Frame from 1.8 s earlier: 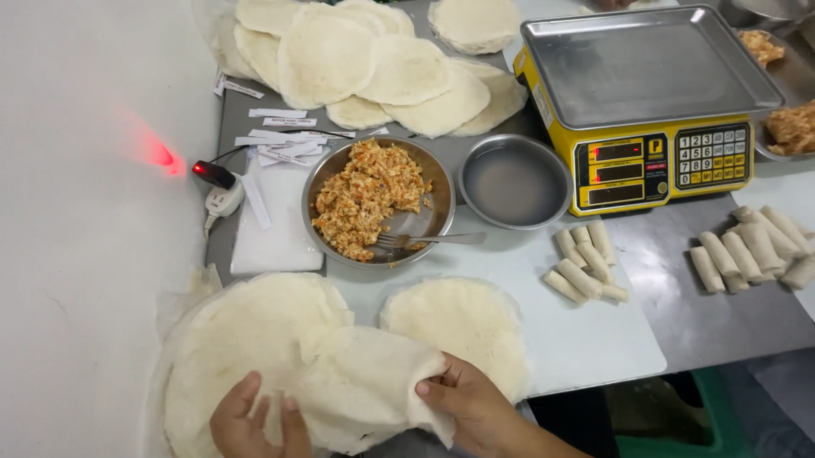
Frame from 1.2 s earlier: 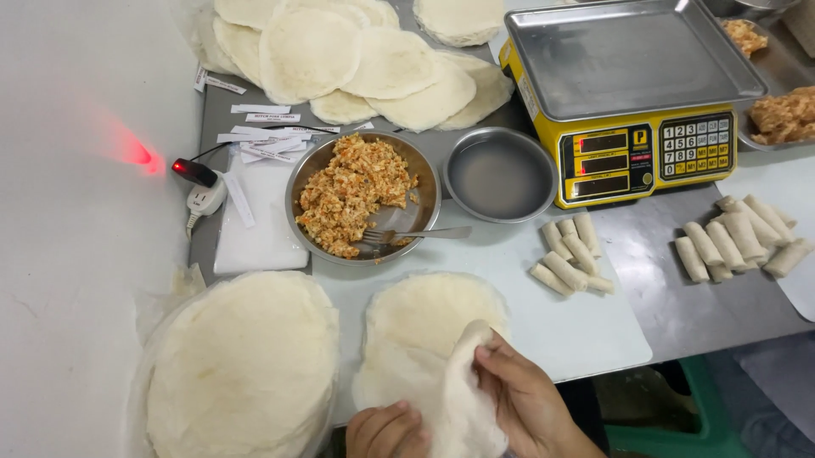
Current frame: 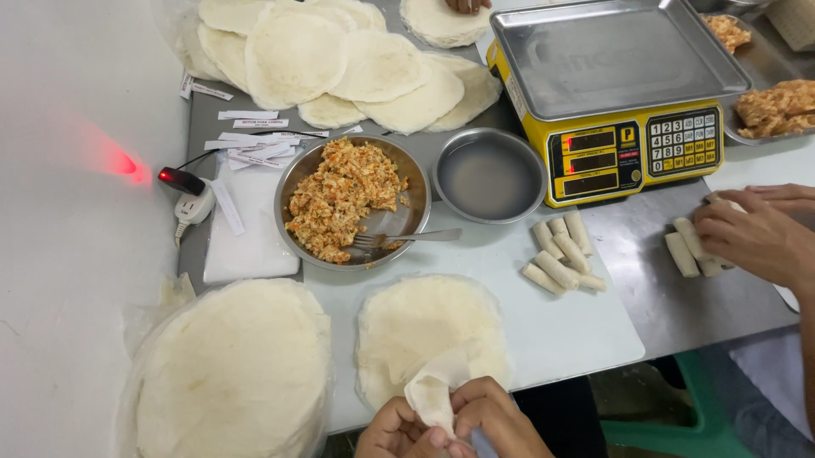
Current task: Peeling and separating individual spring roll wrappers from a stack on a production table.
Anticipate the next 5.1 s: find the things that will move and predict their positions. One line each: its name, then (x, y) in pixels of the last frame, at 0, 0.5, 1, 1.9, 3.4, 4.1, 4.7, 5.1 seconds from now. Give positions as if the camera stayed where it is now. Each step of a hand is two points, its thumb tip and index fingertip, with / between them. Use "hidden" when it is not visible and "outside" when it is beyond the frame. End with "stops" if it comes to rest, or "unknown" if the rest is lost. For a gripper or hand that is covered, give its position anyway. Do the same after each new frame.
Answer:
thin round spring roll wrapper: (433, 394) (435, 396) (447, 413) (434, 404) (428, 410) (450, 372) (436, 349) (441, 373)
thin torn spring roll wrapper: hidden hidden hidden (502, 393) (538, 366) (604, 369) (555, 409) (478, 332)
left hand: (446, 427)/(439, 426) (440, 426)/(442, 433) (422, 427)/(422, 434) (395, 406)/(391, 422) (381, 401)/(383, 410) (403, 364)/(410, 383) (487, 410)/(473, 324) (399, 361)/(417, 346)
right hand: (451, 440)/(463, 441) (464, 431)/(471, 434) (493, 395)/(497, 405) (540, 368)/(533, 371) (608, 350)/(602, 365) (662, 346)/(646, 348) (595, 423)/(605, 453) (574, 337)/(550, 324)

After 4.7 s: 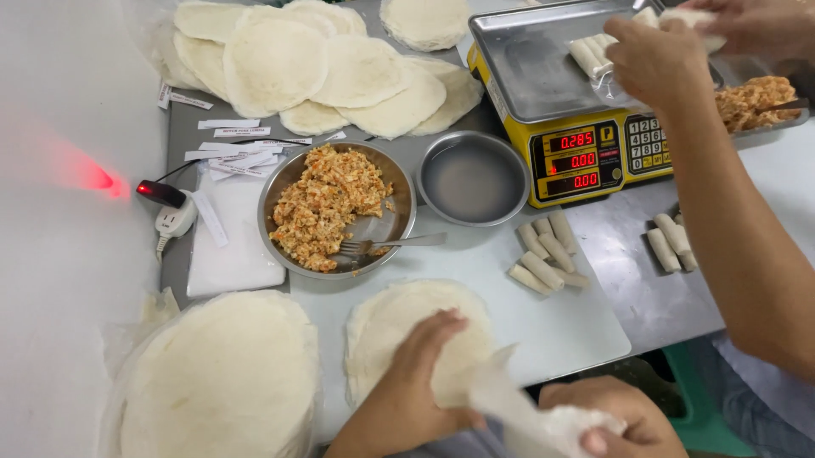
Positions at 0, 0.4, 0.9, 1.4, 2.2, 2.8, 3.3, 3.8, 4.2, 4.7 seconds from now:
thin round spring roll wrapper: (423, 354) (429, 379) hidden hidden hidden hidden hidden hidden hidden hidden
thin torn spring roll wrapper: (535, 413) (461, 334) (419, 361) (425, 350) stops
thin round spring roll wrapper: hidden hidden hidden hidden hidden (422, 366) (347, 383) (273, 409) (392, 370) (473, 382)
bunch of stuck-together wrappers: (219, 387) (219, 387) (219, 387) (217, 400) (326, 403) (136, 436) (33, 454) (179, 385) (215, 383) (215, 383)
left hand: (477, 412)/(460, 327) (386, 369)/(403, 352) (378, 427)/(392, 413) (295, 401)/(289, 390) (370, 426)/(389, 402) unknown
right hand: (580, 421)/(592, 451) (560, 335)/(536, 324) (523, 356)/(502, 345) (517, 353)/(502, 343) (378, 425)/(378, 360) (478, 375)/(452, 349) (375, 373)/(349, 355) (354, 402)/(331, 418) (442, 332)/(428, 315) (524, 382)/(518, 362)

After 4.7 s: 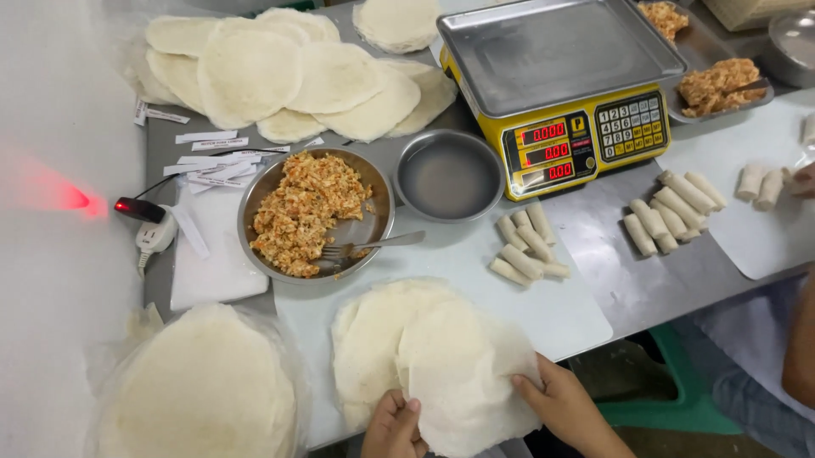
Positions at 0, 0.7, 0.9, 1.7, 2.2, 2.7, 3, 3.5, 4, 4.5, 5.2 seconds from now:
thin round spring roll wrapper: (465, 378) (480, 366) (486, 389) (501, 394) (499, 389) (478, 397) (479, 419) (489, 433) (479, 413) (467, 421) (469, 402)
left hand: (413, 393)/(410, 411) (488, 415)/(473, 420) (470, 401)/(460, 415) (512, 438)/(468, 384) (463, 405)/(461, 420) (439, 421)/(416, 403) (502, 450)/(465, 435) (489, 426)/(464, 430) (383, 401)/(381, 412) (454, 440)/(434, 454) (456, 403)/(439, 403)
right hand: (514, 374)/(508, 355) (479, 390)/(488, 408) (509, 384)/(515, 402) (501, 443)/(487, 421) (526, 374)/(521, 352) (545, 380)/(534, 384) (487, 434)/(507, 430) (501, 426)/(501, 431) (601, 355)/(599, 376) (481, 422)/(470, 389) (502, 393)/(505, 398)

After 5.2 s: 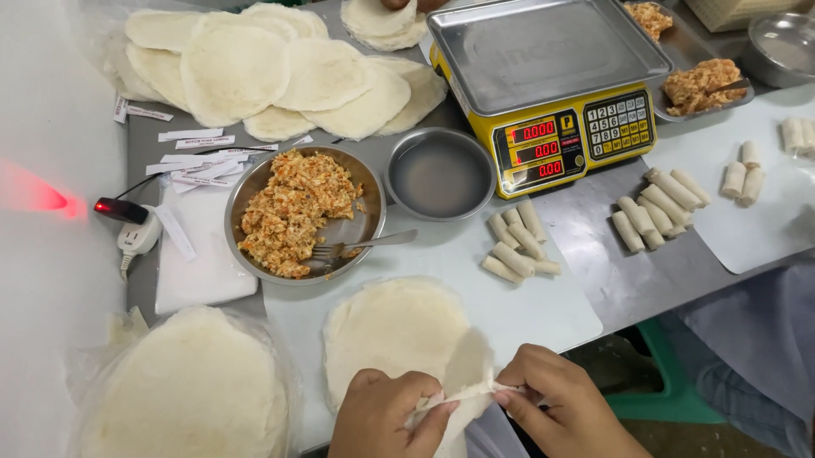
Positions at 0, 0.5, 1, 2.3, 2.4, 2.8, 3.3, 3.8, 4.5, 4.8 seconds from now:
thin round spring roll wrapper: (461, 401) (480, 402) (470, 404) (463, 410) (467, 400) (482, 385) (473, 362) (454, 361) (473, 381) (413, 377)
left hand: (448, 402)/(431, 402) (452, 408)/(452, 418) (454, 419)/(450, 412) (448, 406)/(458, 422) (445, 399)/(432, 411) (469, 364)/(463, 385) (434, 340)/(429, 358) (453, 365)/(462, 362) (455, 365)/(438, 379) (371, 364)/(363, 388)
right hand: (493, 391)/(497, 396) (498, 392)/(509, 402) (488, 408)/(485, 406) (479, 386)/(483, 389) (498, 371)/(498, 381) (502, 360)/(497, 359) (543, 317)/(540, 321) (499, 357)/(478, 335) (507, 346)/(511, 356) (571, 310)/(569, 324)

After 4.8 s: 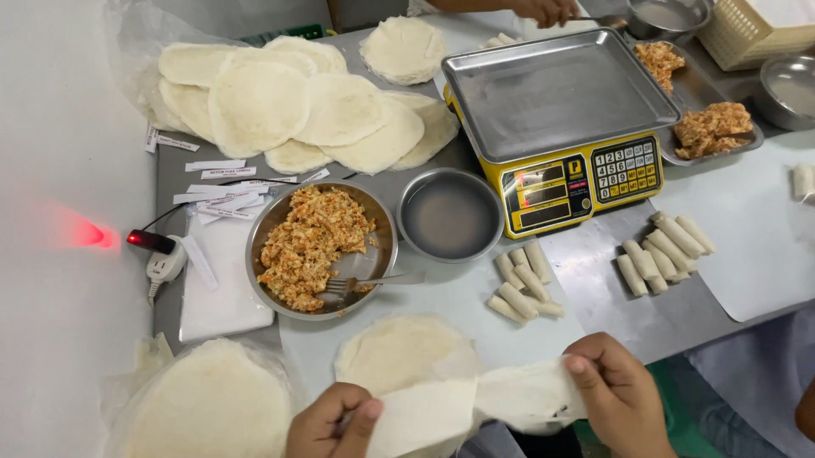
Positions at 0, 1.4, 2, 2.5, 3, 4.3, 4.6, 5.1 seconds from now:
thin round spring roll wrapper: (418, 417) (425, 387) (412, 380) (426, 413) hidden hidden hidden hidden
thin torn spring roll wrapper: (532, 394) (589, 393) (453, 440) (397, 367) (384, 364) stops
bunch of stuck-together wrappers: (208, 415) (208, 415) (208, 415) (208, 415) (208, 415) hidden (395, 391) (420, 393)
left hand: (379, 403)/(371, 425) (370, 354)/(368, 363) (468, 454)/(456, 381) (393, 432)/(403, 410) (362, 445)/(351, 421) unknown
right hand: (573, 355)/(571, 367) (630, 347)/(631, 368) (528, 452)/outside (507, 372)/(492, 370) (507, 392)/(494, 386) (484, 395)/(472, 392) (421, 447)/(408, 402) (438, 423)/(449, 429)

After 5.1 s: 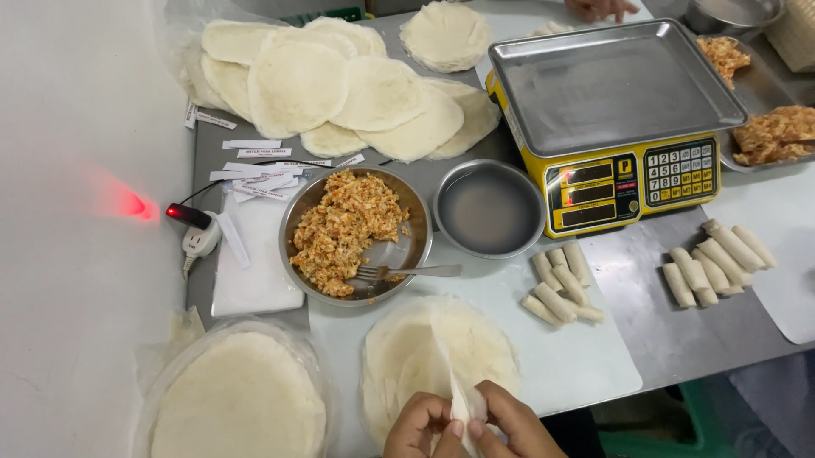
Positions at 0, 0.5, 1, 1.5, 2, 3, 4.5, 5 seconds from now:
bunch of stuck-together wrappers: (452, 388) (455, 377) (412, 371) (412, 376) (437, 379) (434, 389) (464, 411) (480, 411)
left hand: (461, 422)/(461, 427) (445, 429)/(447, 431) (455, 408)/(449, 399) (433, 412)/(434, 429) (460, 402)/(444, 402) (432, 398)/(435, 418) (417, 408)/(401, 421) (429, 418)/(421, 428)
right hand: (466, 420)/(476, 427) (453, 430)/(460, 390) (466, 421)/(463, 406) (468, 397)/(455, 373) (485, 415)/(457, 397) (482, 423)/(461, 387) (539, 401)/(504, 387) (512, 378)/(499, 371)

